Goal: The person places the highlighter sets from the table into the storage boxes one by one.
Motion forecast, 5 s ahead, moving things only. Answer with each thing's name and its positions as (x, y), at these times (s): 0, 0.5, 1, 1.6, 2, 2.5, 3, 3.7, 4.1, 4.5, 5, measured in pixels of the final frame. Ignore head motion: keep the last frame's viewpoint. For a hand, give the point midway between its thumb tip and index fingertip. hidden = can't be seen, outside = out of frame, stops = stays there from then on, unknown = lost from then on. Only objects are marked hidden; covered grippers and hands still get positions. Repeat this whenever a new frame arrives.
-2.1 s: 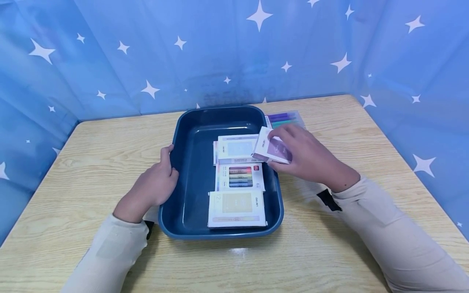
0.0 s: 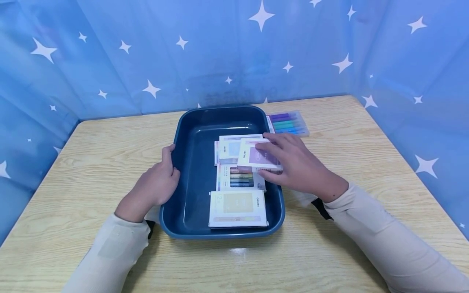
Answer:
white and purple highlighter box: (262, 155) (257, 156) (251, 161) (249, 165) (247, 168) (243, 169) (243, 171) stops
right hand: (264, 160) (262, 161) (257, 165) (255, 169) (253, 171) (250, 172) (248, 175) (249, 176) (251, 175) (251, 177) (252, 179)

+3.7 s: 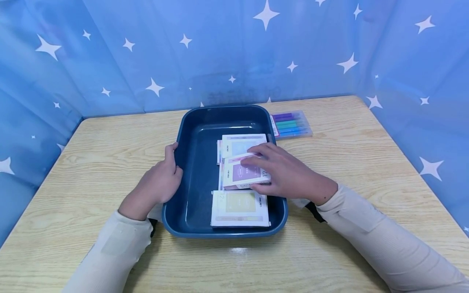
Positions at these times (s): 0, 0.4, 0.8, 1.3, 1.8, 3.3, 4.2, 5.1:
right hand: (252, 176) (254, 175) (254, 177) (254, 179) (255, 180) (255, 178) (255, 174) (270, 148)

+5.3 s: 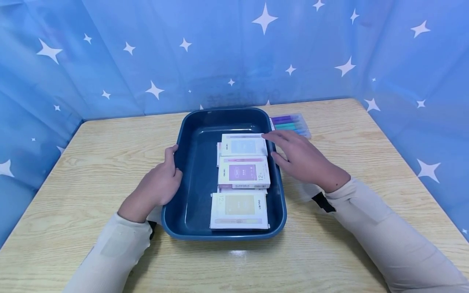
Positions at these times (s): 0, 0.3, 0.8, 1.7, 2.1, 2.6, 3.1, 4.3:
clear pack of colored highlighters: (290, 125) (290, 125) (290, 125) (290, 125) (290, 125) (290, 128) (292, 132) (297, 140)
right hand: (273, 145) (279, 140) (287, 139) (295, 140) (296, 143) (297, 145) stops

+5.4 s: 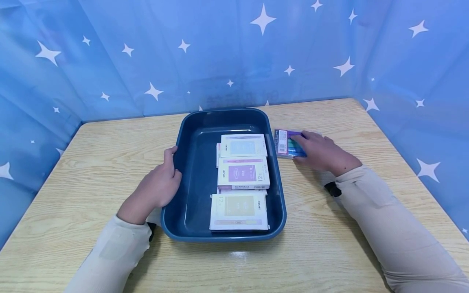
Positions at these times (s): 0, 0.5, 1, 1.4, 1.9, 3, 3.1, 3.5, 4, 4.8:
clear pack of colored highlighters: (298, 144) (298, 149) (297, 149) (296, 151) (296, 153) (297, 157) (297, 157) (296, 154) (295, 147) (295, 138)
right hand: (298, 147) (298, 152) (298, 153) (298, 153) (295, 151) (294, 154) (293, 154) (293, 151) (295, 144) (297, 135)

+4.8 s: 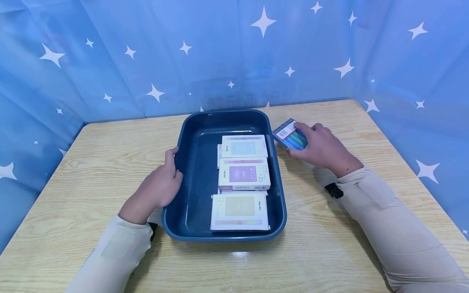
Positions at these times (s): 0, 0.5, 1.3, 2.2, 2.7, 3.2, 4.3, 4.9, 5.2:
clear pack of colored highlighters: (295, 139) (296, 135) (287, 139) (284, 142) (278, 145) (275, 147) (273, 151) (268, 156) (267, 156)
right hand: (298, 136) (300, 132) (287, 136) (283, 140) (278, 144) (275, 147) (273, 151) (268, 158) (266, 159)

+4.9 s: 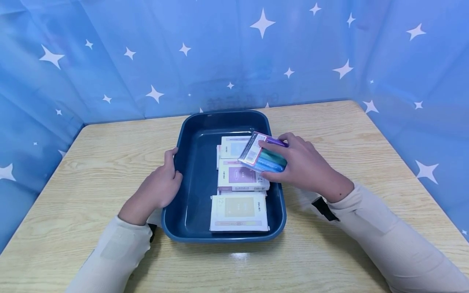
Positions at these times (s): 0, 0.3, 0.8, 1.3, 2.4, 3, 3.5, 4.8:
clear pack of colored highlighters: (267, 156) (266, 157) (261, 161) (258, 165) (252, 169) (246, 176) (241, 181) (236, 205)
right hand: (267, 158) (265, 160) (261, 165) (258, 169) (254, 176) (248, 184) (243, 189) (235, 213)

